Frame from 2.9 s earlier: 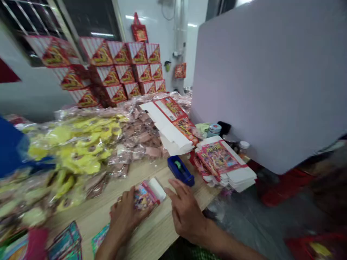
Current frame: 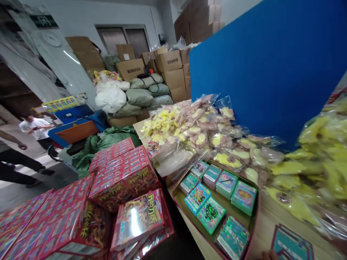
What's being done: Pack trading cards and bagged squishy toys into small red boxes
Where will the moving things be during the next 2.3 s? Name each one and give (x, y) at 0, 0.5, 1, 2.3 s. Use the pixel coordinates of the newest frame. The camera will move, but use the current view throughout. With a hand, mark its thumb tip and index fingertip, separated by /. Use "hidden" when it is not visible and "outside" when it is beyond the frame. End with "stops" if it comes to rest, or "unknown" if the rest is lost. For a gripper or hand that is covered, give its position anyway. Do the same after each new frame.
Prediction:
small pile of teal trading cards: (292, 246) (292, 246) outside outside

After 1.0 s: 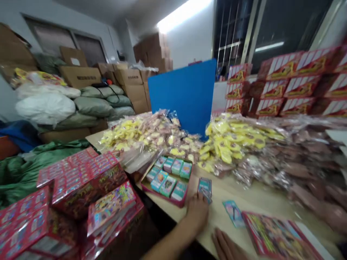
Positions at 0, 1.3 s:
small pile of teal trading cards: (204, 190) (210, 185)
teal trading card: (234, 213) (228, 201)
left hand: (201, 204)/(203, 199) (214, 197)/(212, 197)
right hand: (223, 252)/(206, 230) (234, 206)/(231, 209)

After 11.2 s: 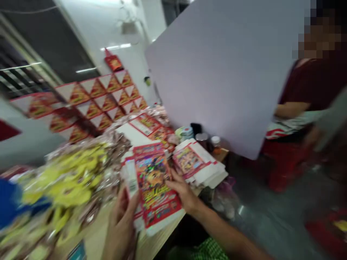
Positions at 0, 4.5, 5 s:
small red printed box: (153, 185) (120, 249) (120, 249)
left hand: (138, 190)/(135, 179) (174, 235)/(174, 217) (103, 245)/(102, 251)

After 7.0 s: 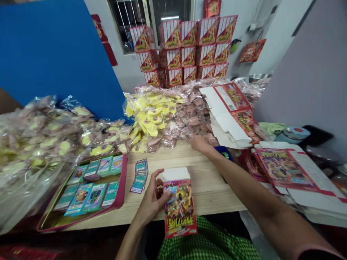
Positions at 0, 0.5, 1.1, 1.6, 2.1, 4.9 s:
small red printed box: (179, 204) (182, 209) (186, 219) (196, 204) (194, 211) (194, 211)
bagged brown squishy toy: (196, 140) (186, 168) (187, 186) hidden hidden hidden
left hand: (172, 188)/(163, 171) (178, 188)/(174, 175) (182, 198)/(177, 182) (177, 184)/(173, 166) (82, 188)/(80, 184) (37, 197)/(52, 192)
right hand: (186, 138)/(189, 137) (187, 171)/(190, 173) (199, 182)/(189, 180) (194, 172)/(190, 169) (181, 182)/(175, 181) (137, 179)/(129, 165)

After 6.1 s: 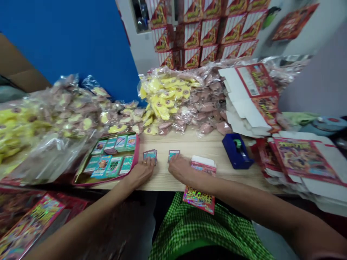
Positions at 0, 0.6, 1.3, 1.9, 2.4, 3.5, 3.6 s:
small red printed box: (200, 186) (200, 186) (200, 186) (204, 178) (199, 168) (200, 165) (200, 163)
teal trading card: (173, 155) (173, 157) (180, 152) stops
orange and blue trading cards: hidden hidden (181, 148) (220, 144) hidden hidden hidden
left hand: (146, 166)/(152, 162) (146, 164)/(153, 159) (176, 144)/(174, 146) (206, 172)/(201, 173) (199, 166)/(197, 167) (193, 163)/(185, 155) (193, 162)/(186, 156)
right hand: (168, 168)/(169, 166) (175, 166)/(169, 157) (187, 142)/(185, 146) (232, 144)/(228, 136) (221, 164)/(204, 156) (221, 163)/(215, 166) (223, 164)/(212, 162)

